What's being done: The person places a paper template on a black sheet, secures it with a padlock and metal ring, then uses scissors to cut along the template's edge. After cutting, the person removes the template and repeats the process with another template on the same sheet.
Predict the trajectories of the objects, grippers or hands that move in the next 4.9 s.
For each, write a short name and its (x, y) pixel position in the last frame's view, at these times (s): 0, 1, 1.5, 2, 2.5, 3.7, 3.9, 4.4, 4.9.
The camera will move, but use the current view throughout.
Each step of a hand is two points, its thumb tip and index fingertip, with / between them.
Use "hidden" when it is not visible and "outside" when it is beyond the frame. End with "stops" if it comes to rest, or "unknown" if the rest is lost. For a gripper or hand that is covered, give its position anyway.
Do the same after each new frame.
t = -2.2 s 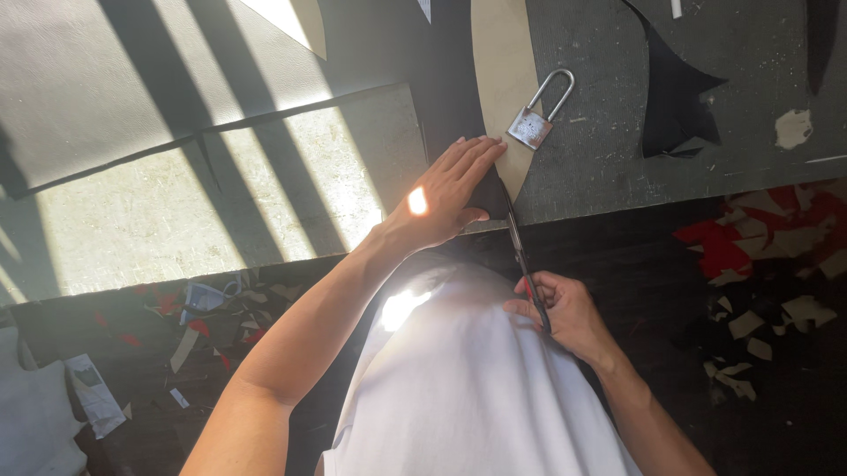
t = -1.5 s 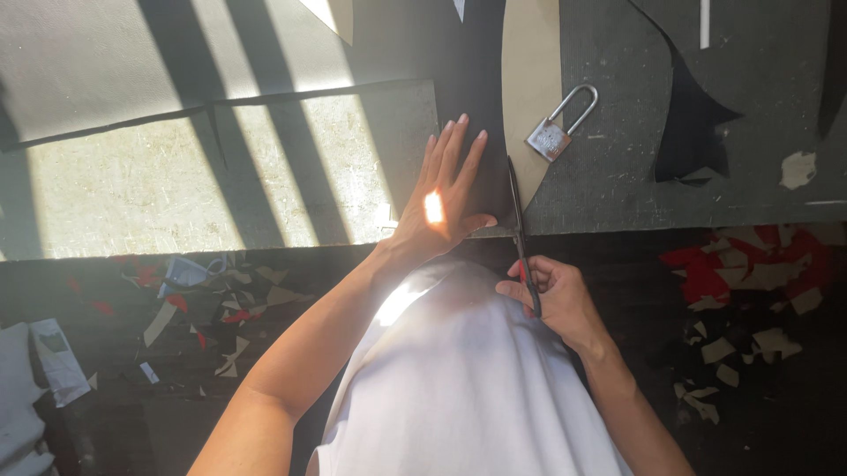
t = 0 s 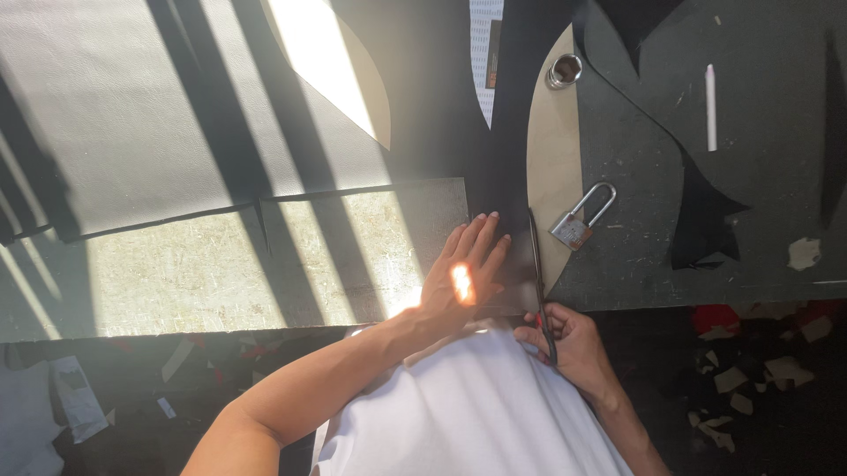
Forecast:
scissors with red and black handles: (540, 291) (533, 247) (528, 215) (530, 189) (533, 169) (521, 137) (518, 135) (516, 111) (532, 104)
metal ring socket: (565, 70) (565, 70) (565, 70) (565, 70) (565, 70) (566, 97) stops
left hand: (499, 291)/(504, 235) (495, 280)/(503, 233) (492, 275)/(502, 240) (490, 277)/(498, 250) (483, 271)/(494, 255) (560, 117)/(581, 96) (559, 115)/(578, 89) (564, 117)/(580, 93) (590, 130)/(587, 98)
right hand: (514, 331)/(523, 325) (506, 296)/(515, 290) (501, 265)/(507, 265) (500, 239)/(507, 243) (500, 219)/(505, 225) (493, 199)/(497, 188) (483, 184)/(487, 188) (479, 137)/(479, 167) (482, 138)/(486, 159)

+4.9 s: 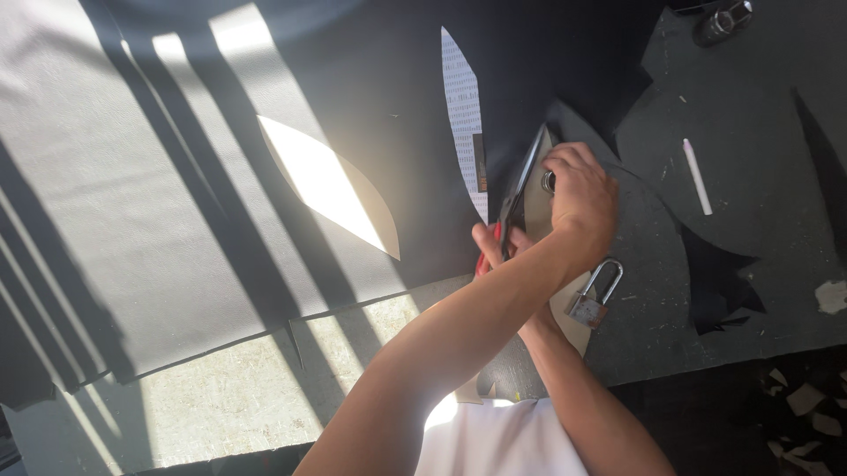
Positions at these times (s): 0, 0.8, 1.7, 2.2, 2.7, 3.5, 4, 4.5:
scissors with red and black handles: (512, 205) (654, 305) (734, 253) stops
metal ring socket: (549, 181) (724, 217) stops
white marking pen: (697, 177) (697, 177) (669, 125) (743, 182) (715, 293) (682, 309) (679, 298) (621, 337)
beige curved template: (537, 218) (537, 218) (531, 241) (645, 337) (541, 223) (586, 224) (542, 282) (534, 284)
black leaf-shaped leather piece: hidden hidden hidden hidden (579, 165) (628, 319) (599, 290) (599, 290)
left hand: (577, 205)/(568, 177) (643, 284)/(625, 241) (569, 324)/(572, 280) (630, 337)/(625, 296) (573, 281)/(542, 260) (583, 313)/(578, 299) (546, 340)/(534, 323) (597, 348)/(583, 287)
right hand: (475, 233)/(482, 248) (634, 341)/(651, 327) (679, 140)/(691, 107) (757, 205)/(759, 177) (724, 304)/(720, 280) (694, 322)/(685, 286) (651, 302)/(640, 299) (612, 353)/(598, 342)

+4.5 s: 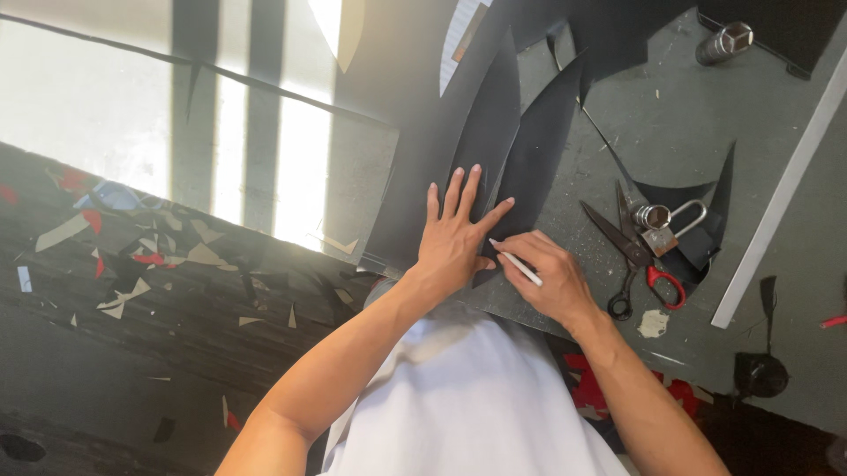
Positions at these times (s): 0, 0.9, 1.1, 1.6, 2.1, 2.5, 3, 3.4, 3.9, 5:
white marking pen: (516, 262) (539, 248) (546, 244) (545, 229) (549, 223) (568, 268) (585, 286) (620, 302) (632, 351) outside
beige curved template: (487, 139) (487, 139) (487, 139) (487, 139) (487, 139) (491, 142) (520, 147) (562, 174) (613, 344) hidden
black leaf-shaped leather piece: (535, 165) (535, 165) (535, 165) (535, 165) (535, 165) (535, 165) (535, 165) (541, 141) (619, 343) hidden
left hand: (490, 268)/(513, 200) (484, 266)/(511, 189) (483, 267)/(511, 187) (483, 268)/(505, 177) (483, 272)/(506, 180) (499, 210)/(473, 152) (489, 208)/(505, 167) (527, 233)/(538, 195) (595, 349)/(630, 334) outside
right hand: (505, 260)/(500, 243) (525, 240)/(522, 228) (529, 236)/(529, 229) (531, 217)/(530, 207) (531, 214)/(532, 203) (546, 259)/(541, 253) (562, 274)/(558, 269) (598, 276)/(588, 259) (584, 347)/(594, 338) (649, 449)/(659, 450)

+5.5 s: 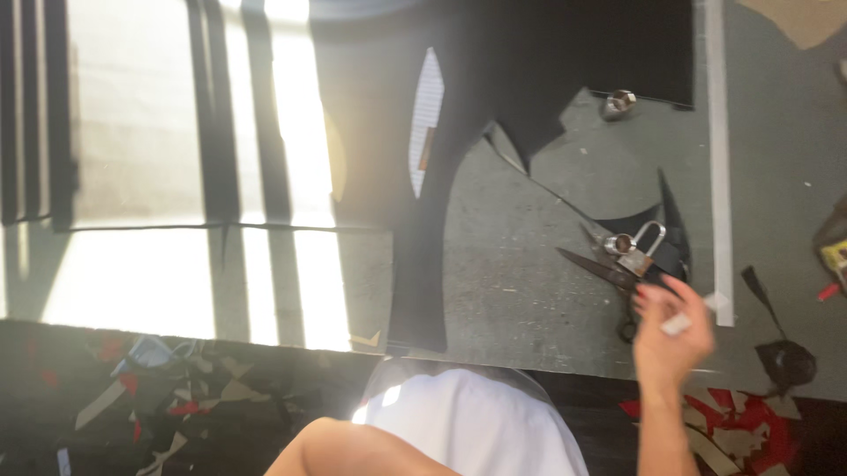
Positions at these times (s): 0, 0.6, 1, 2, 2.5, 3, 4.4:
white marking pen: (688, 315) (432, 157) (447, 245) (489, 141) (528, 179) (564, 215) (464, 282)
white printed paper template: (426, 122) (412, 115) (424, 196) (446, 222) (468, 220) (476, 231) (432, 205)
left hand: outside (383, 348)/(397, 321) (390, 238)/(393, 208) (403, 268)/(412, 260) (405, 279)/(413, 277) (384, 249)/(391, 251) (421, 142)/(428, 130)
right hand: (651, 295)/(664, 280) (405, 168)/(407, 148) (421, 252)/(415, 234) (461, 127)/(464, 116) (502, 125)/(505, 117) (536, 198)/(552, 185) (425, 281)/(430, 275)

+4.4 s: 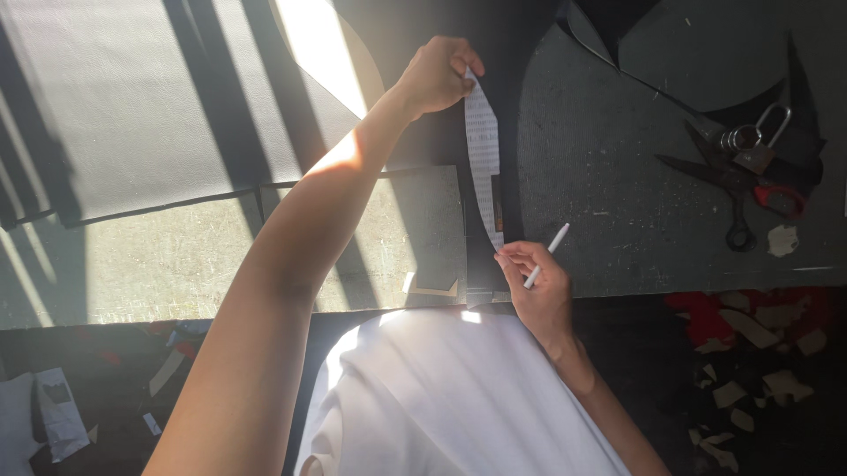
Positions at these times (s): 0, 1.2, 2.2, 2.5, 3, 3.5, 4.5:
metal ring socket: (740, 138) (740, 138) (740, 138) (723, 117) (481, 197) (502, 154) (481, 135)
white marking pen: (547, 255) (632, 240) (771, 196) (783, 127) (528, 191) (548, 147) outside
left hand: (473, 85)/(480, 67) (497, 254)/(486, 179) (497, 256)/(487, 170) (496, 256)/(486, 167) (493, 263)/(477, 164) (494, 268)/(479, 179) (497, 261)/(486, 207)
right hand: (500, 259)/(504, 250) (583, 237)/(587, 222) (706, 189)/(722, 173) (719, 136)/(754, 103) (487, 219)/(485, 182) (504, 176)/(504, 137) outside

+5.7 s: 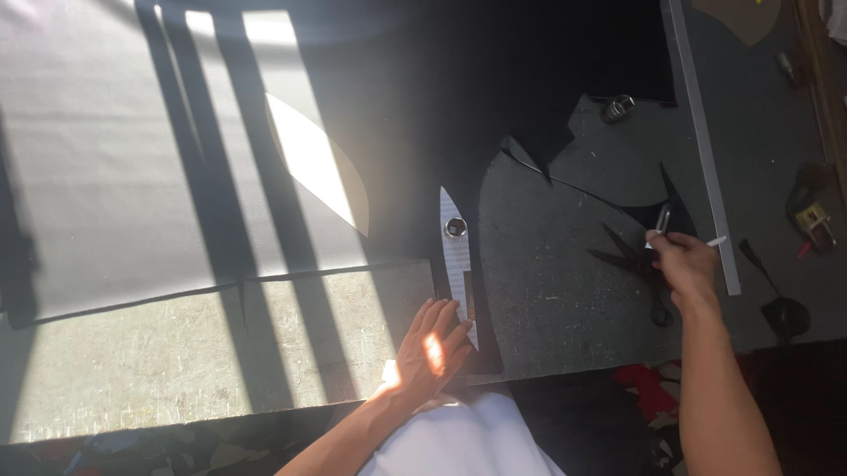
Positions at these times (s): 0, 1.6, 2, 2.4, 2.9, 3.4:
silver padlock: (658, 231) (460, 294) stops
white marking pen: (708, 245) hidden hidden (641, 392) (544, 440) (539, 443)
long metal ruler: (703, 139) hidden hidden (620, 256) (491, 251) (494, 252)
left hand: (468, 349)/(469, 320) (436, 372)/(438, 348) (430, 318)/(434, 294) (479, 317)/(484, 268) (470, 313)/(471, 268) (479, 167)/(482, 117)

